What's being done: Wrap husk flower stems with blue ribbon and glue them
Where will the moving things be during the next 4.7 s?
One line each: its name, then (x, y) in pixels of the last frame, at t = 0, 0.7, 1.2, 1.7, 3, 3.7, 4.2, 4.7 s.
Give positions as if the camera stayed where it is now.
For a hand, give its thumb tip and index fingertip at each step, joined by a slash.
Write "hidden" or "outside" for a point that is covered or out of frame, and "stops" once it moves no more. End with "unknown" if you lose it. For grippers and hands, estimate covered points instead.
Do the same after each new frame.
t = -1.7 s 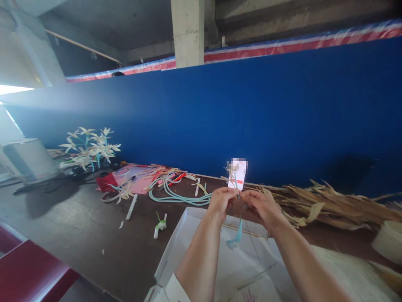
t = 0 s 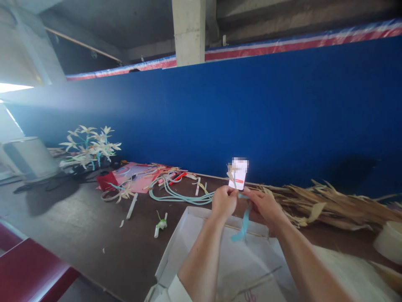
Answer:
light blue ribbon strip: (245, 221) (252, 225) (255, 224) (258, 224) (260, 221) (258, 222) stops
right hand: (245, 190)/(243, 197) (243, 198)/(240, 194) (243, 195)/(242, 194) (244, 193)/(244, 198) (244, 191)/(242, 194) (242, 194)/(242, 192) (241, 195)/(241, 193) (242, 192)/(242, 195)

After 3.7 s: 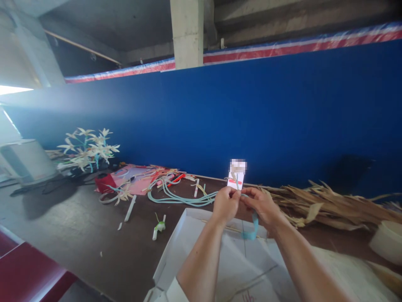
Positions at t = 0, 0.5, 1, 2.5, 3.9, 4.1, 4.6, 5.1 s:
husk flower on wire stem: (237, 182) (238, 181) (238, 182) (241, 182) (245, 180) (248, 181) stops
light blue ribbon strip: (256, 223) (254, 223) (255, 225) (261, 227) (262, 224) (262, 223) (264, 225) (263, 231)
right hand: (240, 196)/(240, 193) (239, 196)/(239, 194) (240, 193)/(240, 197) (243, 194)/(240, 193) (244, 191)/(243, 193) (246, 190)/(245, 194) (245, 192)/(243, 195) (245, 194)/(244, 198)

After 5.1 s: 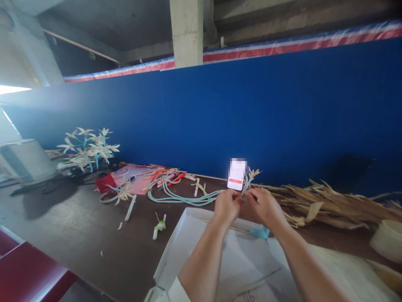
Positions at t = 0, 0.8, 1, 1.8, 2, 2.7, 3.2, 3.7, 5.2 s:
left hand: (241, 197)/(242, 198) (240, 195)/(242, 198) (241, 195)/(243, 198) (247, 194)/(245, 198) (248, 193)/(245, 198) (243, 194)/(245, 199) stops

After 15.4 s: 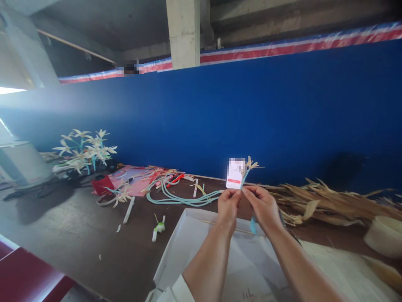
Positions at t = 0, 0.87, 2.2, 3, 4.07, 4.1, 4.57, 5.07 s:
husk flower on wire stem: (246, 174) (246, 174) (241, 174) (249, 179) (249, 178) (249, 178) (252, 177) (254, 180)
light blue ribbon strip: (253, 225) (255, 225) (243, 196) (244, 213) (239, 212) (240, 212) (239, 212) (242, 195)
left hand: (241, 191)/(240, 195) (239, 191)/(241, 191) (239, 189)/(240, 197) (241, 189)/(247, 196) (242, 187)/(242, 193) (242, 187)/(242, 193) (240, 188)/(242, 191) (225, 193)/(222, 188)
right hand: (245, 189)/(243, 189) (244, 189)/(242, 189) (251, 194)/(246, 182) (245, 188)/(244, 190) (246, 188)/(245, 190) (246, 187)/(246, 190) (247, 187)/(246, 190) (253, 190)/(253, 196)

